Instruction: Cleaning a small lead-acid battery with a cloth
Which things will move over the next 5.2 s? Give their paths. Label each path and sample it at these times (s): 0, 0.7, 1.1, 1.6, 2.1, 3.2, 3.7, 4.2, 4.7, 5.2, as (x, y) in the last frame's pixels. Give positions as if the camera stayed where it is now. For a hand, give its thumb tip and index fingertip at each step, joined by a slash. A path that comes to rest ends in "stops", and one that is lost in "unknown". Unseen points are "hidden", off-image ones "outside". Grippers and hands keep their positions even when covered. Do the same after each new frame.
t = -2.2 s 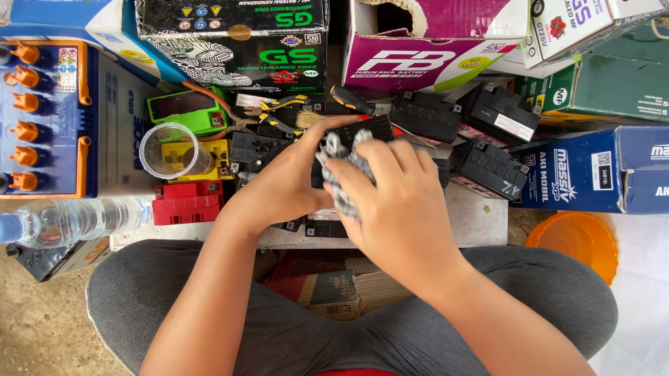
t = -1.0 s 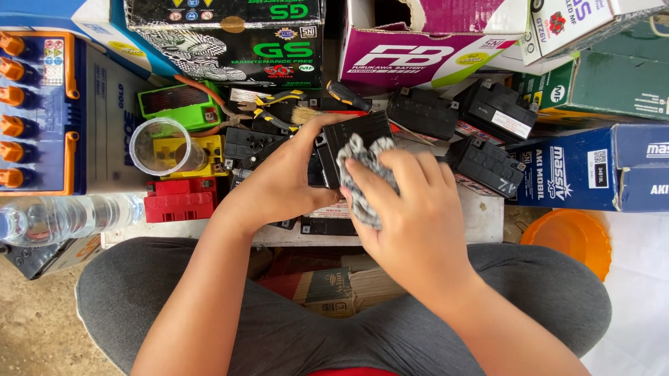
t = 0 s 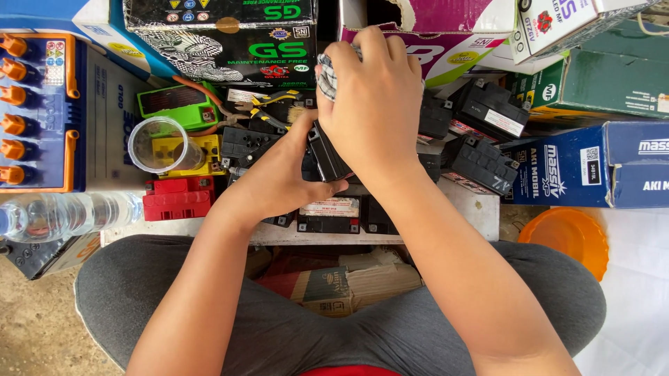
small black lead-acid battery: (334, 155) (332, 158) (337, 151) (318, 169) (331, 160) (351, 148) (348, 144) (321, 201) (325, 205) (344, 216)
grey checkered cloth: (329, 75) (332, 104) (364, 140) (326, 126) (307, 80) (389, 106) (394, 149) (363, 197) (348, 203) (404, 176)
left hand: (342, 186)/(332, 111) (347, 188)/(332, 110) (343, 188)/(344, 113) (340, 192)/(340, 123) (346, 182)/(331, 100) (346, 187)/(341, 117) (358, 181)/(336, 119) (293, 145)/(340, 161) (293, 151)/(359, 176) (336, 170)/(369, 191)
right hand: (330, 75)/(336, 61) (316, 104)/(327, 84) (347, 156)/(354, 140) (304, 124)/(329, 121) (289, 64)/(316, 69) (375, 123)/(397, 95) (400, 134)/(383, 131) (349, 233)/(362, 202) (350, 256)/(335, 228) (403, 192)/(401, 165)

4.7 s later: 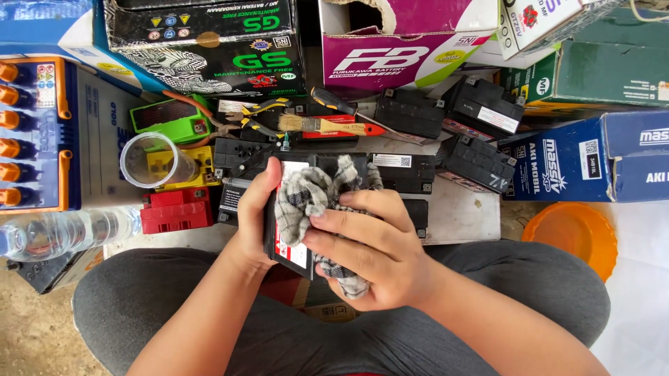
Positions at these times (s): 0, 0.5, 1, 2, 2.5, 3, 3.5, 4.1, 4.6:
small black lead-acid battery: (308, 214) (328, 225) (336, 232) (347, 201) (322, 218) (346, 236) (340, 221) (343, 223) (375, 247)
grey checkered cloth: (324, 214) (379, 184) (387, 150) (397, 168) (360, 212) (375, 165) (351, 150) (408, 176) (513, 159)
left hand: (273, 161)/(343, 183) (317, 179)/(354, 197) (328, 201)/(352, 206) (293, 176)/(323, 159) (287, 183)/(327, 136) (348, 215)/(346, 164) (339, 206)/(330, 154) (321, 189)/(332, 150) (356, 205)/(390, 185)
right hand: (328, 268)/(311, 240) (378, 201)/(376, 173) (399, 146)/(394, 127) (410, 197)/(407, 154) (354, 252)/(352, 223) (394, 180)/(385, 150) (386, 189)/(374, 158) (472, 169)/(447, 143) (636, 183)/(633, 116)

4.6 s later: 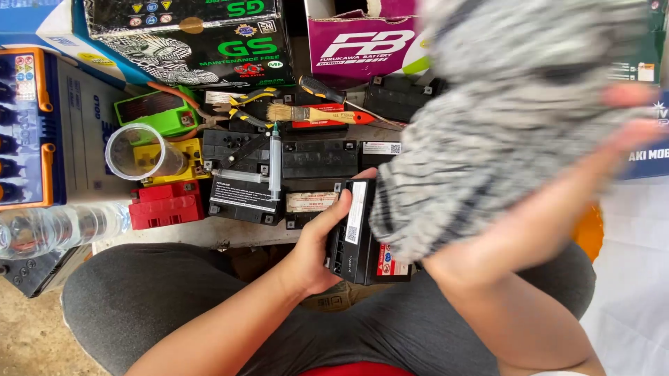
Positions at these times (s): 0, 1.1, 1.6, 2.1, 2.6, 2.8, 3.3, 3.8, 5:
small black lead-acid battery: (366, 232) (316, 200) (329, 208) (332, 213) (317, 205) (324, 206) (322, 207) (297, 180) (319, 190)
grey checkered cloth: (497, 136) (354, 182) (373, 168) (377, 182) (365, 197) (372, 189) (383, 170) (350, 225) (352, 227)
left hand: (346, 190)/(380, 171) (293, 160)/(332, 150) (308, 175)/(328, 142) (317, 182)/(330, 143) (293, 172)/(315, 132) (297, 173)/(320, 137) (286, 169)/(315, 131) (251, 144)/(289, 113) (293, 163)/(309, 133)
right hand: (612, 150)/(609, 88) (330, 201)/(339, 151) (350, 162)/(357, 133) (348, 172)/(354, 146) (336, 207)/(344, 168) (345, 198)/(352, 160) (359, 174)/(363, 140) (326, 244)/(325, 196) (327, 231)/(332, 196)

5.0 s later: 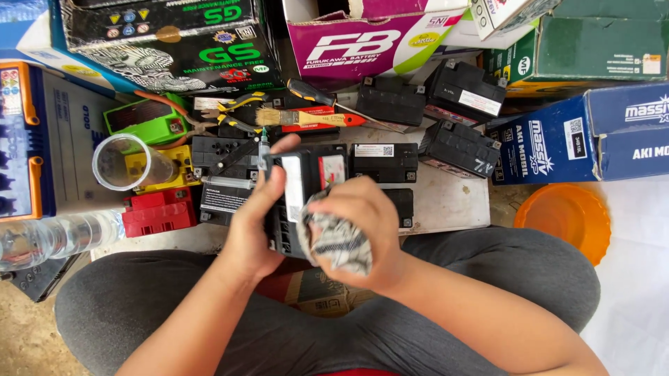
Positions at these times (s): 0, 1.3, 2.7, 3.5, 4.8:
small black lead-acid battery: (306, 198) (288, 189) (317, 166) (324, 159) (322, 151)
grey checkered cloth: (337, 238) (340, 207) (382, 193) (373, 181) (371, 163)
left hand: (276, 173)/(296, 140) (244, 157)/(297, 139) (310, 200)/(304, 161) (318, 163)/(315, 152) (334, 175)/(310, 159)
right hand: (311, 243)/(315, 207) (324, 198)/(320, 172) (366, 170)/(371, 151) (345, 180)/(354, 142) (346, 146)/(355, 120)

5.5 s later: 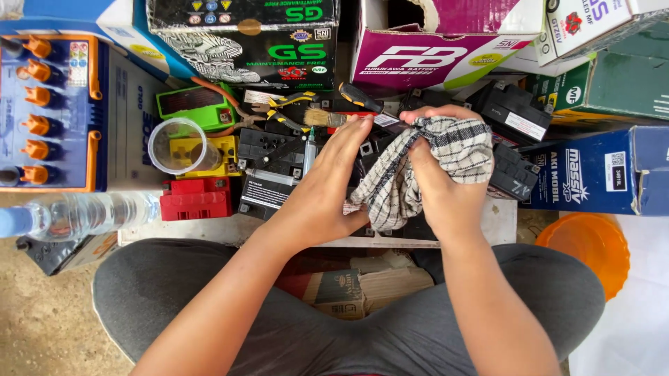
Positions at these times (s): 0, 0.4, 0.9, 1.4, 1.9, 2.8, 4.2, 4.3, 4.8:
small black lead-acid battery: (376, 151) (371, 153) (375, 153) (371, 152) (352, 129) (346, 126) (346, 130) (346, 123) (341, 129)
grey checkered cloth: (426, 167) (376, 185) (369, 195) (369, 203) (352, 156) (353, 163) (355, 167) (356, 164) (355, 157)
left hand: (361, 207)/(368, 124) (356, 185)/(361, 131) (351, 189)/(358, 119) (361, 189)/(355, 117) (343, 180)/(346, 108) (366, 187)/(347, 106) (359, 190)/(343, 110) (356, 193)/(342, 111) (343, 184)/(342, 99)
right hand: (413, 136)/(430, 117) (337, 197)/(386, 152) (360, 195)/(366, 169) (360, 205)/(363, 183) (353, 157)/(364, 131) (336, 196)/(350, 140) (340, 188)/(359, 148) (340, 187)/(356, 148) (332, 191)/(342, 143)

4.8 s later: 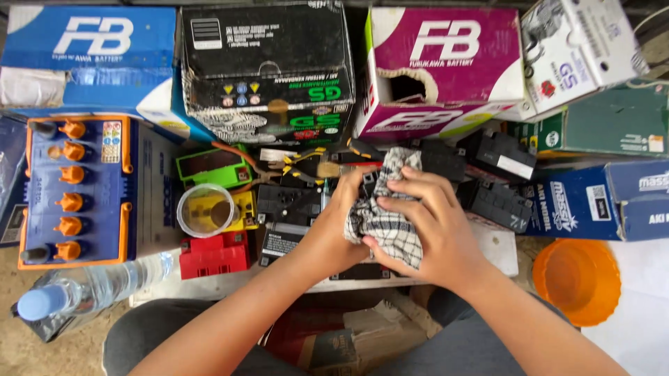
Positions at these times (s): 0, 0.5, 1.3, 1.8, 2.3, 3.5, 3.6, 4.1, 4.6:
small black lead-acid battery: (371, 188) (376, 190) (390, 197) (380, 216) (381, 223) (393, 183) stops
grey checkered cloth: (389, 214) (389, 213) (411, 240) (383, 180) (394, 187) (401, 213) (399, 221) (397, 234) (392, 228)
left hand: (373, 236)/(373, 165) (387, 231)/(376, 167) (390, 237)/(380, 169) (387, 237)/(371, 169) (394, 231)/(381, 168) (392, 236)/(383, 165) stops
right hand: (368, 244)/(378, 203) (374, 234)/(386, 198) (403, 261)/(399, 226) (374, 195)/(384, 152) (392, 210)/(382, 169) (393, 225)/(388, 192) (390, 236)/(386, 205) (391, 248)/(387, 214) (386, 241)/(386, 210)

